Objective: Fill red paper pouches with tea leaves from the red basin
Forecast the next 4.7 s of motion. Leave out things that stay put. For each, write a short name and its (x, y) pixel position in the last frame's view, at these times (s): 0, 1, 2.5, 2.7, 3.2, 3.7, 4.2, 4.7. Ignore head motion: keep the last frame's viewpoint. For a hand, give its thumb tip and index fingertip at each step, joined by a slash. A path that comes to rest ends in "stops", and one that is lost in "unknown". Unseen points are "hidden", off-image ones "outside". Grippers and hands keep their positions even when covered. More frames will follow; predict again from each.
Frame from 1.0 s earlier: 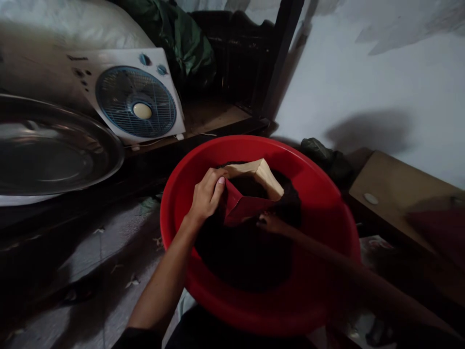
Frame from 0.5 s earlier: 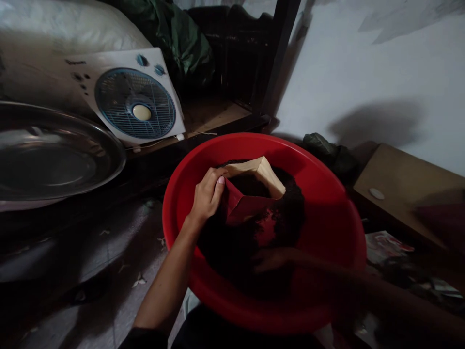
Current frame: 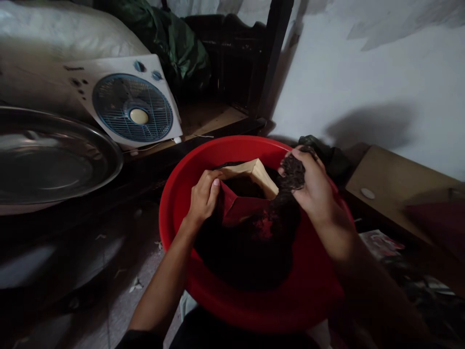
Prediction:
red paper pouch: (247, 192) (250, 193) (239, 197) (249, 206) (254, 211) (250, 216) stops
left hand: (216, 180)/(223, 175) (221, 189)/(224, 176) (196, 182)/(203, 184) (221, 184)/(226, 189) (238, 191)/(233, 194) (242, 202)/(241, 202) (248, 208)/(247, 203) (238, 199)/(242, 200)

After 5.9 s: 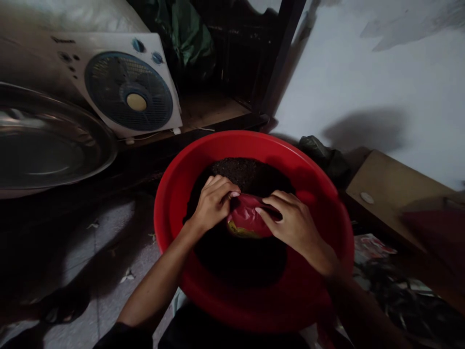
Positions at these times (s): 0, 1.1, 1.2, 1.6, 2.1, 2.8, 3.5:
red paper pouch: (248, 215) (248, 215) (248, 214) (249, 216) (258, 218) (252, 220) (254, 223)
left hand: (234, 191)/(239, 196) (246, 196)/(245, 193) (241, 192)/(241, 194) (237, 194)/(242, 194) (243, 201)/(251, 203) (241, 203)/(249, 204) (246, 205)/(255, 206)
right hand: (258, 206)/(259, 206) (255, 196)/(255, 206) (256, 198)/(257, 203) (265, 204)/(267, 212) (269, 210)/(268, 214) (267, 209)/(257, 211) (259, 208)/(256, 214)

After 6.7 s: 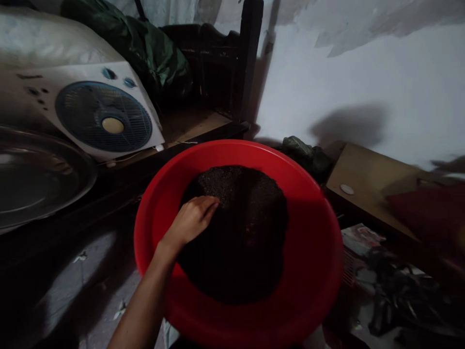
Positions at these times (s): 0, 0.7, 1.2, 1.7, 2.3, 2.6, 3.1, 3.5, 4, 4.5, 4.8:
red paper pouch: (430, 213) (271, 185) (230, 177) (246, 189) (245, 186) (245, 186) (243, 186) (234, 186) (237, 199) (231, 197) (227, 204)
left hand: (218, 205)/(222, 204) (215, 198)/(219, 191) (180, 181)/(180, 181) (204, 196)/(203, 181) (202, 196)/(202, 174) (204, 198)/(202, 173) (200, 191)/(201, 173) (187, 188)/(191, 187) (193, 216)/(207, 204) (178, 209)/(195, 197) (192, 206)/(201, 206)

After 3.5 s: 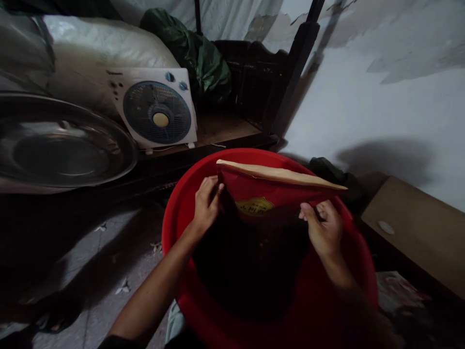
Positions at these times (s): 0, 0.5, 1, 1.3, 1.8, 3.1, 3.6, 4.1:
red paper pouch: (265, 194) (268, 207) (262, 203) (259, 209) (258, 233) (265, 223) stops
left hand: (222, 185)/(225, 185) (230, 213)/(239, 205) (217, 203)/(231, 195) (228, 203)/(234, 205) (246, 236)/(271, 238) (243, 215)/(243, 210) (244, 214)/(244, 207) (247, 215)/(247, 206)
right hand: (301, 203)/(305, 213) (294, 205)/(292, 206) (295, 203)/(288, 202) (281, 216)/(280, 209) (269, 231)/(267, 233) (314, 203)/(303, 209) unknown

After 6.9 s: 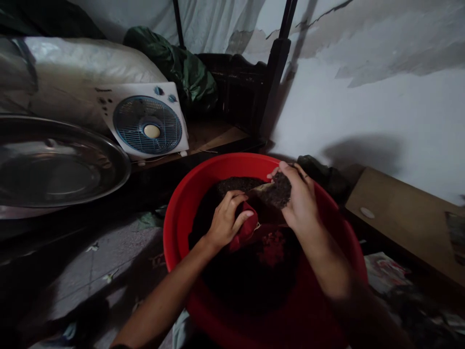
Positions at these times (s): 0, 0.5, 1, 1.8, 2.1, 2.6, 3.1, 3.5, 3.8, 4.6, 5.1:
red paper pouch: (253, 213) (253, 207) (252, 207) (256, 214) (249, 203) (246, 205) (248, 205) (249, 204) stops
handful of dark tea leaves: (280, 190) hidden hidden (280, 187) hidden hidden hidden hidden (277, 171) hidden hidden
left hand: (250, 212)/(249, 199) (237, 204)/(241, 194) (236, 206)/(241, 195) (250, 215)/(250, 202) (229, 198)/(232, 193) (222, 200)/(227, 197) (224, 201)/(230, 198) (228, 201)/(235, 198) (233, 204)/(240, 198) stops
right hand: (281, 163)/(281, 171) (255, 231)/(256, 229) (246, 257)/(247, 256) (283, 163)/(282, 177) (284, 184)/(278, 183) (245, 252)/(244, 231) (257, 287)/(257, 278) (280, 208)/(279, 213) (273, 156)/(278, 157) (276, 175)/(278, 171) (235, 259)/(237, 243)

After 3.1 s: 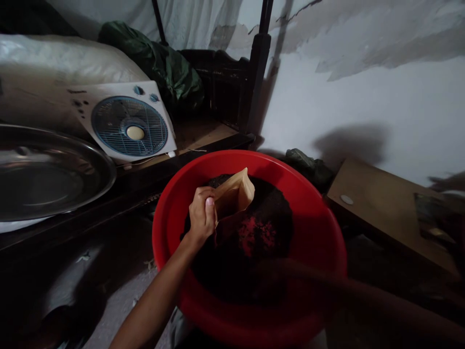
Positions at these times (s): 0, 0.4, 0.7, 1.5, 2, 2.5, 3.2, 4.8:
red paper pouch: (232, 202) (233, 200) (236, 199) (235, 198) (235, 198) (236, 201) (238, 211) (236, 203)
handful of dark tea leaves: hidden hidden (256, 167) hidden hidden hidden (257, 185) hidden
left hand: (208, 199)/(215, 196) (212, 199)/(219, 196) (217, 202)/(224, 195) (216, 199)/(222, 193) (217, 199)/(223, 193) (217, 201)/(224, 195) (227, 212)/(228, 203) (217, 200)/(221, 196)
right hand: (248, 279)/(249, 270) (264, 202)/(265, 207) (251, 152)/(256, 153) (258, 170)/(260, 167) (228, 254)/(230, 239) (241, 248)/(242, 246) (253, 162)/(263, 165) (243, 263)/(244, 257)

